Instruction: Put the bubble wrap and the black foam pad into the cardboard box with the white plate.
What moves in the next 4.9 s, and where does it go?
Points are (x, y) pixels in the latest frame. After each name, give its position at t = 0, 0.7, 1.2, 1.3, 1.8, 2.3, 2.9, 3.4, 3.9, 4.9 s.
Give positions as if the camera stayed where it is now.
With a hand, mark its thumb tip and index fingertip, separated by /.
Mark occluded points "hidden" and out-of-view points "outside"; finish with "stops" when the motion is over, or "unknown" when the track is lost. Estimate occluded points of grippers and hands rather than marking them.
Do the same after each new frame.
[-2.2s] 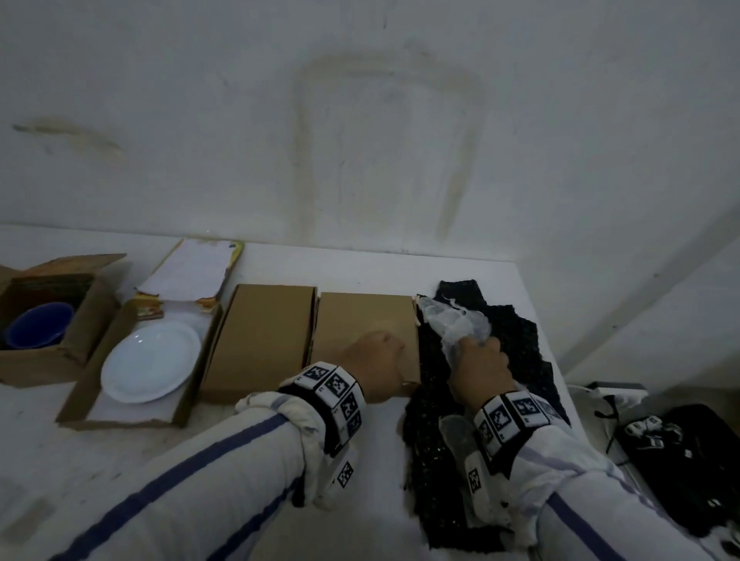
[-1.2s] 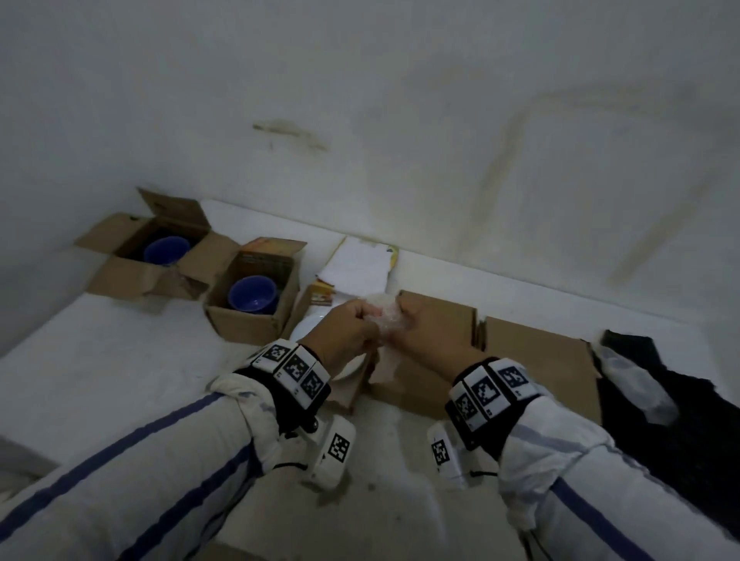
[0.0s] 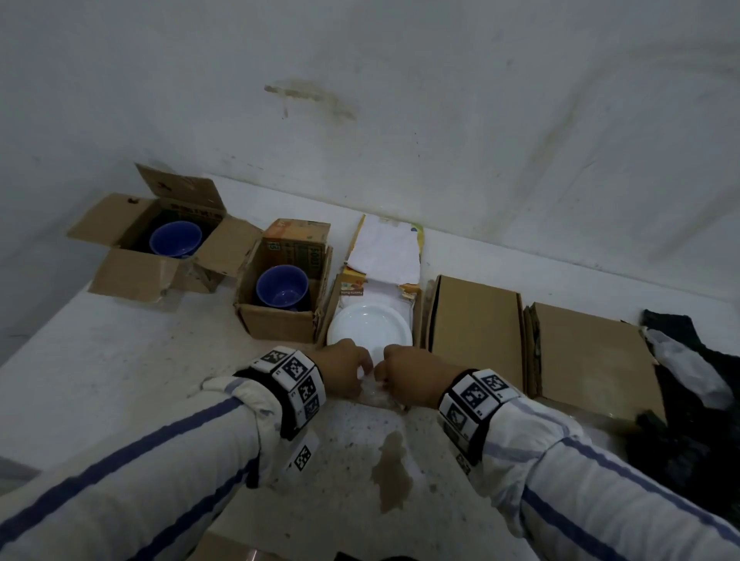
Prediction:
small black bubble wrap piece: hidden hidden hidden hidden (704, 419) (716, 419) (572, 363) (406, 325) (351, 317) (338, 383)
left hand: (362, 393)/(369, 369) (362, 370)/(371, 343) (553, 367)/(559, 357) (586, 381)/(591, 370) (700, 440)/(677, 406) outside/(685, 421) (564, 319)/(563, 308) (413, 308)/(418, 295) (342, 310)/(349, 301) (343, 374)/(314, 387)
right hand: (392, 385)/(378, 379) (411, 375)/(387, 372) (669, 356)/(653, 353) (696, 375)/(690, 366) (703, 411)/(678, 390) outside/(727, 376) (582, 364)/(560, 310) (415, 315)/(397, 296) (345, 317)/(351, 306) (366, 374)/(365, 374)

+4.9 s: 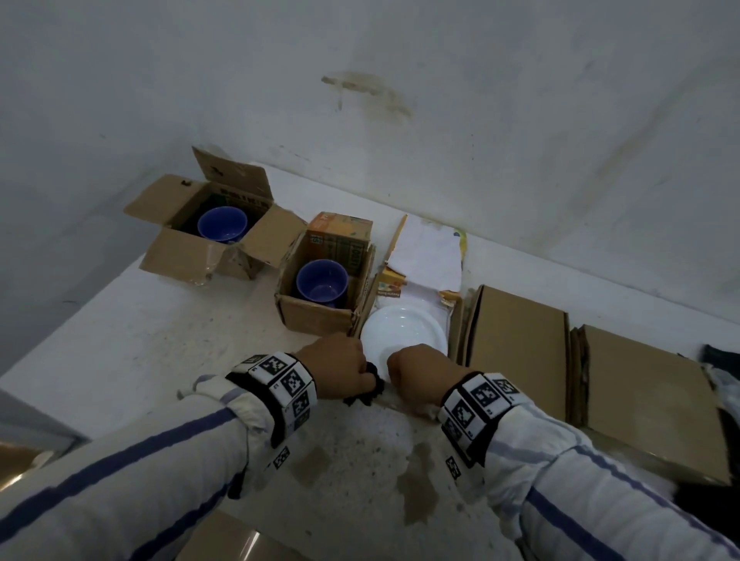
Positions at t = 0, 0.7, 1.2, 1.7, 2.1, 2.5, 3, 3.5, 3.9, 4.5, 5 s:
small black bubble wrap piece: hidden hidden hidden hidden (728, 469) outside outside (660, 361) (619, 364) (508, 337) (426, 320)
left hand: (376, 377)/(346, 386) (361, 390)/(350, 389) (368, 385)/(369, 381) (602, 380)/(607, 378) (700, 420)/(697, 408) (724, 436)/(717, 416) (713, 432)/(724, 431) (652, 366)/(641, 353) (626, 353)/(612, 359) (493, 328)/(486, 308) (411, 320)/(421, 310)
right hand: (399, 380)/(398, 379) (423, 392)/(421, 393) (421, 388)/(414, 389) (647, 380)/(635, 389) outside outside outside (686, 441)/(661, 390) (666, 468)/(706, 495) (513, 339)/(495, 314) (422, 315)/(435, 307)

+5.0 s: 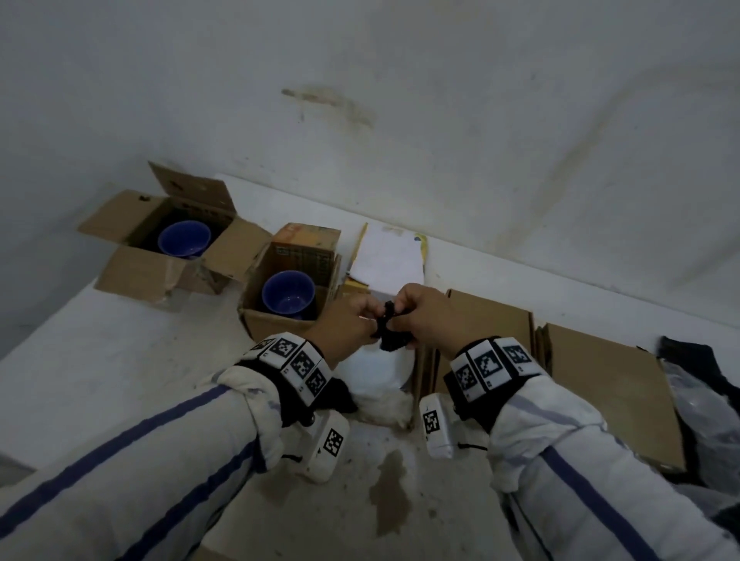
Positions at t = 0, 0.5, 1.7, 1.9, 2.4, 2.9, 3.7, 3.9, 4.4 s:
clear bubble wrap piece: (700, 407) (700, 407) (700, 407) (690, 399) (698, 421) (566, 389) (371, 330) (362, 297) (345, 299)
small black bubble wrap piece: (391, 327) (395, 303) (401, 312) stops
left hand: (377, 328)/(386, 318) (365, 358)/(365, 351) (624, 435)/(627, 428) (725, 503)/(709, 476) outside/(730, 448) (569, 343)/(570, 352) (369, 312)/(367, 310) (345, 344)/(356, 314) (332, 372)/(348, 363)
right hand: (387, 323)/(398, 314) (401, 325)/(389, 299) (659, 398)/(640, 396) outside/(737, 429) outside/(729, 423) (590, 374)/(587, 366) (362, 331)/(364, 314) (366, 299)/(374, 293) (349, 303)/(355, 298)

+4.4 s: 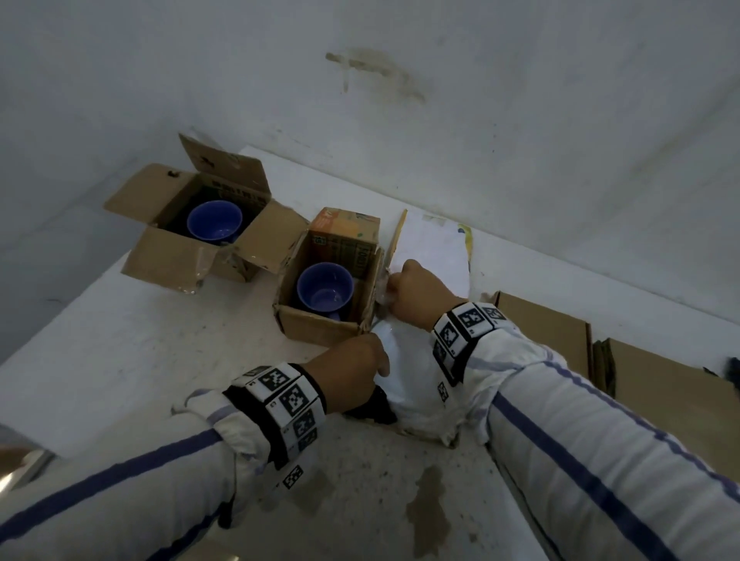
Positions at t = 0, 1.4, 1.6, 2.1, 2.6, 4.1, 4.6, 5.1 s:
large black bubble wrap sheet: outside outside outside outside outside (500, 341) (494, 365) (522, 352)
left hand: (369, 376)/(386, 367) (672, 442)/(679, 440) outside outside outside (375, 301)/(401, 274) (396, 302)/(383, 286) (399, 326)/(388, 277)
right hand: (389, 302)/(394, 295) (739, 421)/(711, 421) outside outside outside (500, 347)/(512, 345) (519, 334)/(518, 324) (535, 318)/(546, 289)

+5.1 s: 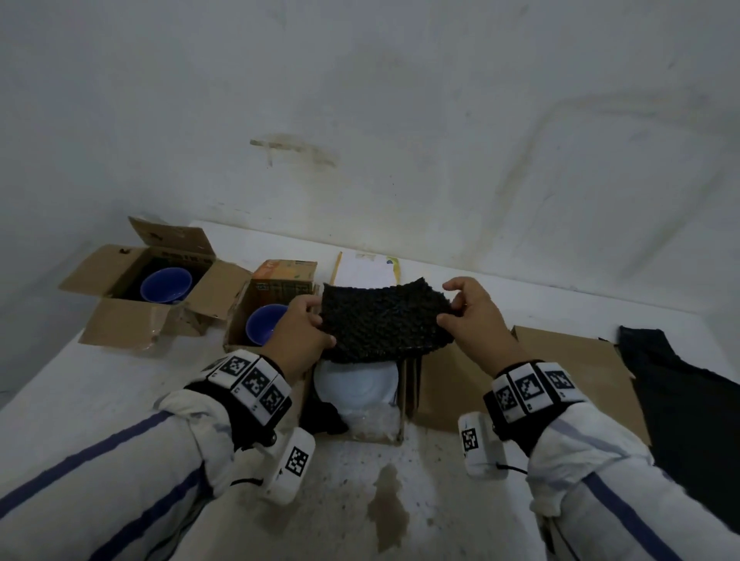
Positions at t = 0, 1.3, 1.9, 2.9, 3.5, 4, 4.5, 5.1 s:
large black bubble wrap sheet: (384, 322) (398, 334) (381, 311) (360, 360) (357, 357) (364, 368) (363, 375) (358, 360)
left hand: (333, 342)/(320, 305) (360, 368)/(357, 327) (316, 329)/(320, 343) (337, 362)/(341, 363) (345, 404)/(339, 380) (348, 410)/(346, 364) (348, 411)/(342, 370) (344, 414)/(336, 376)
right hand: (439, 316)/(440, 290) (421, 339)/(418, 385) (415, 329)/(401, 318) (372, 352)/(397, 304) (379, 384)/(378, 321) (367, 349)/(338, 310) (362, 357)/(339, 323) (388, 427)/(382, 408)

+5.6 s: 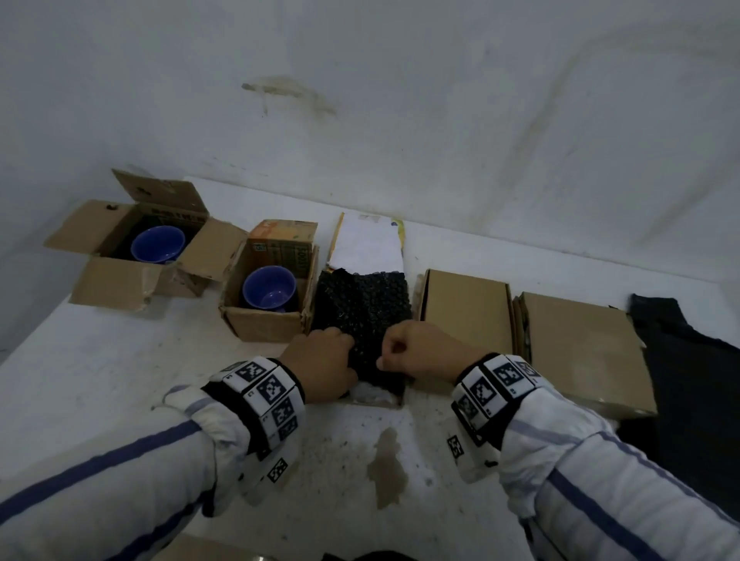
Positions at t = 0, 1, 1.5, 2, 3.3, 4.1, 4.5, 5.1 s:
black foam pad: (691, 393) (691, 393) (648, 390) (546, 325) (365, 249) (378, 303) (380, 326) (373, 338)
left hand: (358, 368)/(354, 344) (693, 454)/(682, 453) (714, 380)/(723, 386) (556, 301)/(568, 279) (344, 215)/(357, 240) (325, 283)/(317, 253) (348, 354)/(353, 314) (346, 355)/(351, 296)
right hand: (377, 361)/(389, 360) (693, 420)/(681, 414) (730, 391)/(724, 401) (645, 326)/(658, 309) (375, 266)/(384, 260) (410, 306)/(421, 291) (390, 328)/(400, 315) (389, 338)/(381, 283)

